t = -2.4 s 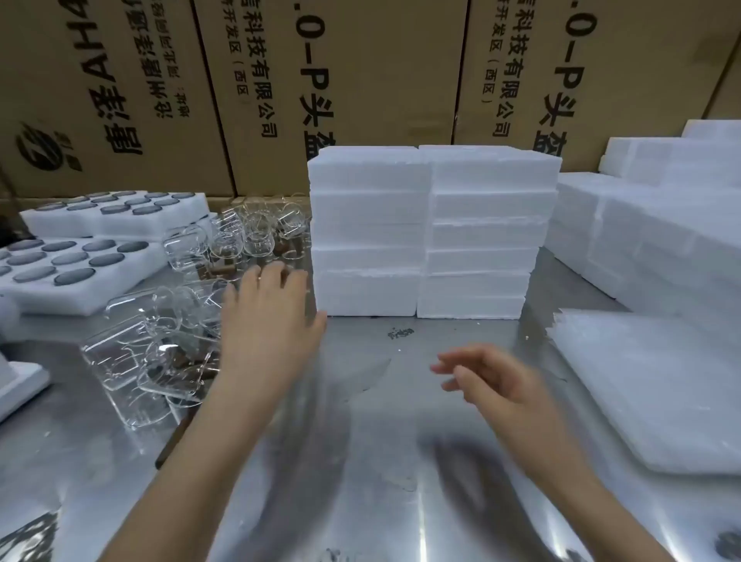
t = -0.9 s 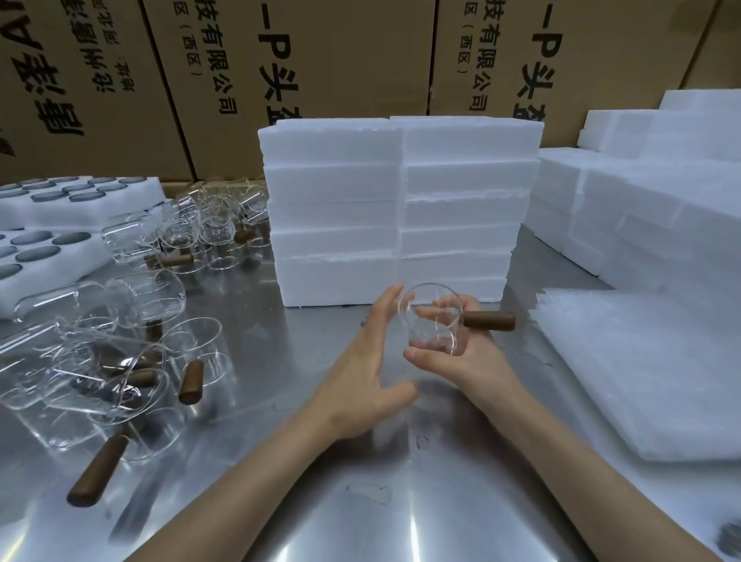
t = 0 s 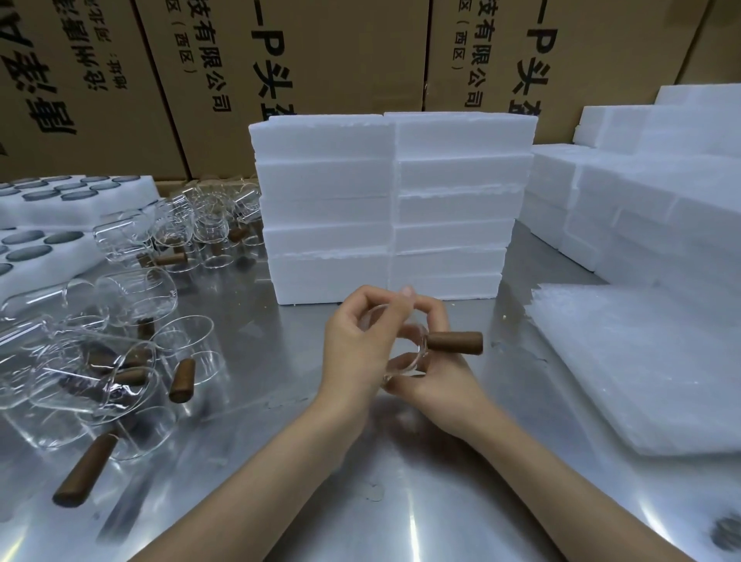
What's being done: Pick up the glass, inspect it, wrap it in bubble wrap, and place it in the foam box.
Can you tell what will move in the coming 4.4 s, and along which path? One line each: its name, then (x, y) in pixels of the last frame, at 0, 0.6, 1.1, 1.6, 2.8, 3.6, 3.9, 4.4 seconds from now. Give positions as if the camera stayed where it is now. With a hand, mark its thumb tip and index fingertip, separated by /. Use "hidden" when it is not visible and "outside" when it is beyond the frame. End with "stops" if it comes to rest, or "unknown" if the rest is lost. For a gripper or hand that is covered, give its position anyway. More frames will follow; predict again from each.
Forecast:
glass cup with wooden handle: (399, 342) (429, 322) (413, 327) (400, 330) (420, 331) (420, 311) (402, 303) (384, 323)
left hand: (414, 288)/(407, 310) (416, 305)/(433, 273) (465, 344)/(420, 291) (439, 303)/(387, 277) (408, 307)/(417, 299) (422, 311)/(392, 288) (400, 295)/(386, 306) (431, 323)/(396, 298)
right hand: (374, 370)/(393, 309) (401, 374)/(393, 308) (384, 355)/(397, 310) (372, 358)/(401, 306) (395, 382)/(402, 316) (465, 277)/(386, 322) (431, 299)/(425, 321) (420, 315)/(428, 335)

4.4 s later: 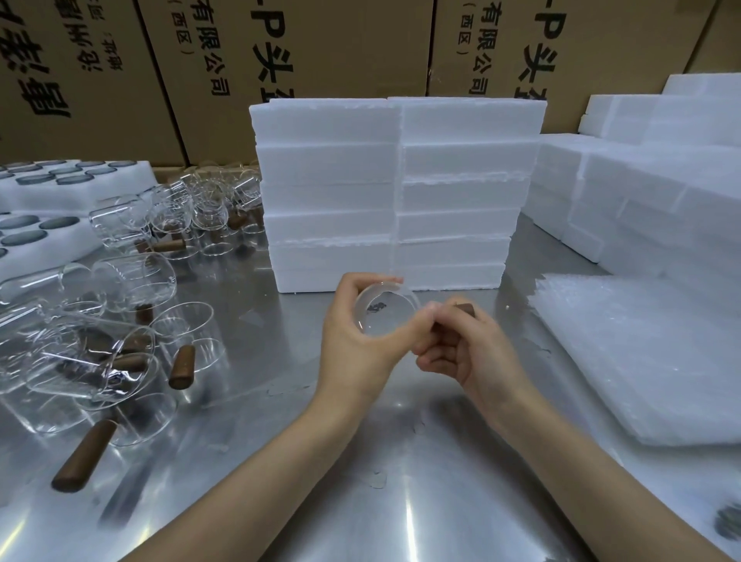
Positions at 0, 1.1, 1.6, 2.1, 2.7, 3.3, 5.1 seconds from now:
glass cup with wooden handle: (388, 311) (408, 317) (414, 289) (389, 292) (446, 279) (427, 302) hidden
left hand: (437, 310)/(400, 285) (455, 336)/(413, 278) (418, 308)/(389, 269) (431, 310)/(385, 283) (450, 330)/(372, 243) (398, 317)/(409, 253) unknown
right hand: (424, 304)/(433, 323) (427, 305)/(412, 306) (449, 287)/(450, 288) (444, 291)/(432, 282) (473, 279)/(427, 288) (401, 315)/(425, 289) unknown

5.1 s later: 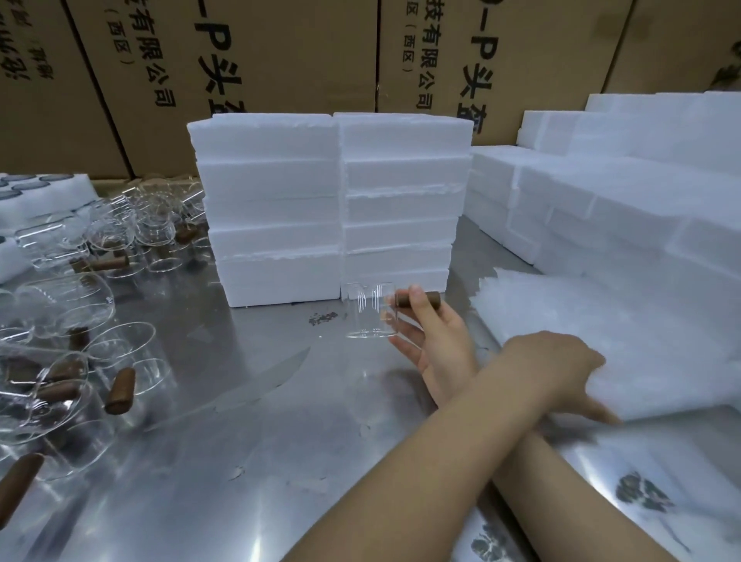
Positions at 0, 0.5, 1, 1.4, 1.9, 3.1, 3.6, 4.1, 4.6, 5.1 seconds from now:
glass cup with wooden handle: hidden hidden (394, 294) (356, 296) (324, 299) (341, 300) (351, 299) (338, 323) (273, 323) (325, 340)
bubble wrap sheet: hidden (622, 357) (229, 295) (249, 313) (269, 321) (397, 318) (391, 315) (385, 336) (328, 306) (368, 309)

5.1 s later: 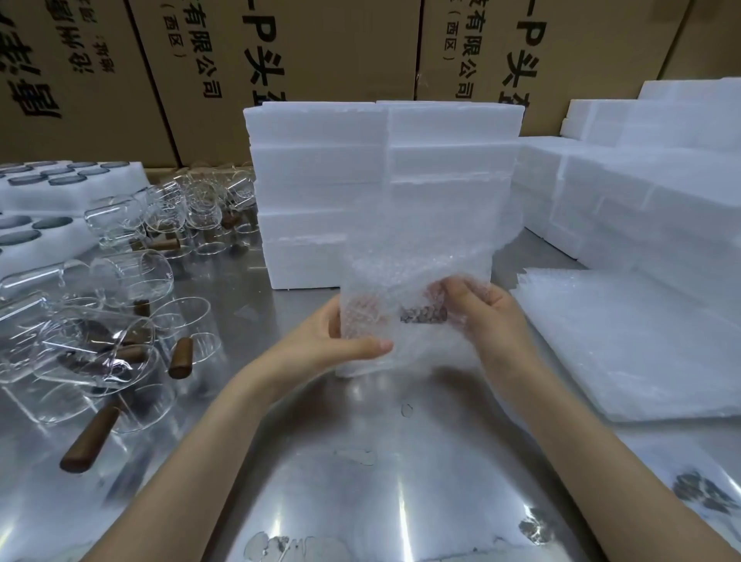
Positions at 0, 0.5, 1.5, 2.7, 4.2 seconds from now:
glass cup with wooden handle: (374, 319) (381, 337) (374, 345) (388, 342) (388, 342)
bubble wrap sheet: (417, 290) (404, 314) (376, 345) (401, 342) (401, 342)
white foam box base: (453, 159) (453, 159) (453, 159) (453, 159) (522, 219)
white foam box lid: (455, 122) (455, 122) (455, 122) (455, 122) (529, 172)
left hand: (394, 351)/(387, 301) (395, 381)/(405, 343) (401, 337)/(387, 325) (379, 311)/(362, 270) (445, 263)/(431, 218)
right hand: (438, 278)/(427, 288) (425, 326)/(440, 334) (381, 324)/(399, 356) (450, 268)/(420, 270) (580, 200)/(603, 201)

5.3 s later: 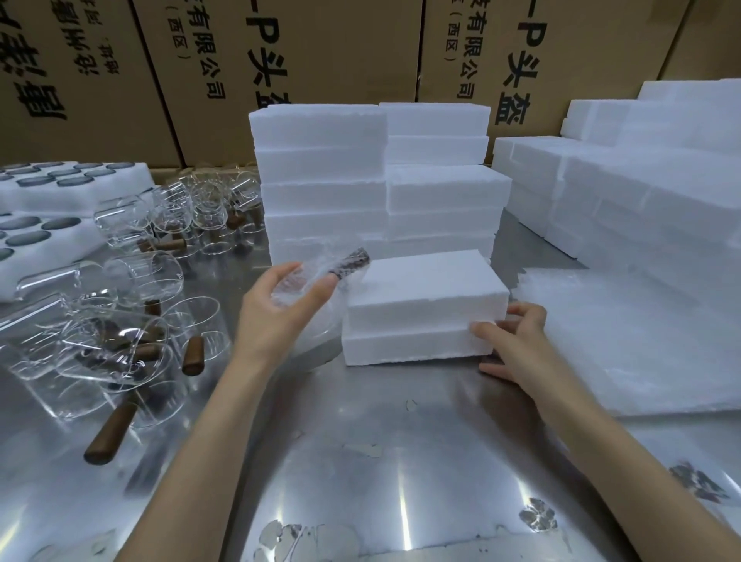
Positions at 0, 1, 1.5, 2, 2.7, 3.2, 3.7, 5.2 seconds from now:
glass cup with wooden handle: (307, 290) (320, 289) (380, 297) (394, 313) (391, 311) (391, 311) (391, 311) hidden
bubble wrap sheet: (318, 290) (331, 289) (388, 297) (398, 311) (399, 311) (399, 311) (399, 311) hidden
white foam box lid: (425, 291) (566, 279) (572, 283) (572, 283) (570, 283) (567, 286) (434, 252) (429, 302)
left hand: (331, 275)/(306, 257) (352, 285)/(322, 253) (423, 317)/(371, 254) (420, 341)/(384, 274) (414, 352)/(373, 270) (408, 351)/(372, 271) (405, 353)/(365, 275) (376, 286)/(376, 274)
right hand: (473, 316)/(500, 305) (620, 282)/(670, 290) (416, 272)/(410, 284) (430, 286)/(432, 308) (538, 320)/(534, 263) (538, 315)/(537, 266) (432, 287)/(434, 236) (480, 291)/(464, 285)

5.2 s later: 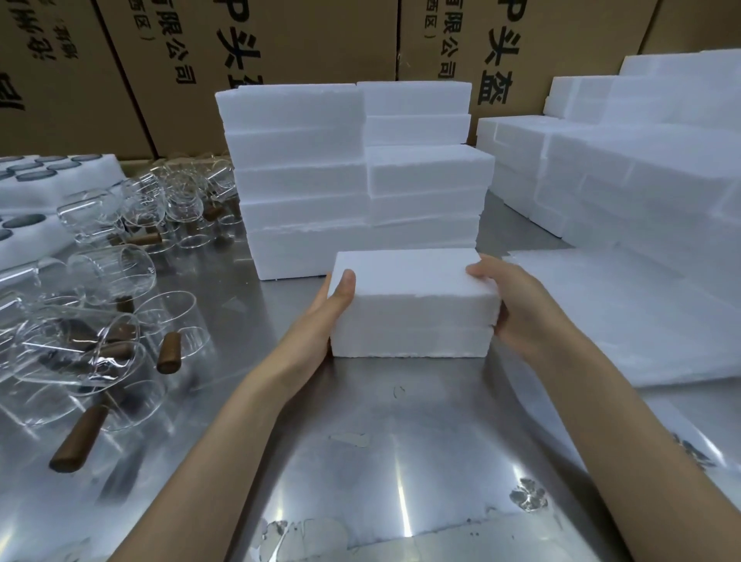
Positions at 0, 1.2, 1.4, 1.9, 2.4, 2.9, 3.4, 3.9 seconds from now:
white foam box base: (411, 337) (597, 236) (584, 243) (577, 265) (574, 255) (565, 240) (540, 263) (527, 258)
white foam box lid: (413, 286) (604, 190) (589, 197) (571, 221) (578, 210) (568, 200) (542, 230) (552, 221)
stack of bubble wrap sheets: (625, 315) (625, 315) (625, 315) (625, 315) (625, 315) (645, 339) (617, 361) (620, 373)
left hand: (356, 271)/(359, 259) (617, 331)/(566, 274) (616, 330)/(585, 322) (535, 231)/(498, 222) (576, 274)/(501, 261) (594, 359)/(585, 325) (588, 415)/(584, 328) (606, 402)/(581, 333)
right hand: (465, 272)/(448, 267) (659, 177)/(653, 189) (639, 182)/(633, 194) (618, 209)/(605, 219) (631, 200)/(617, 212) (612, 186)/(612, 206) (578, 219)/(579, 227) (515, 261)/(511, 265)

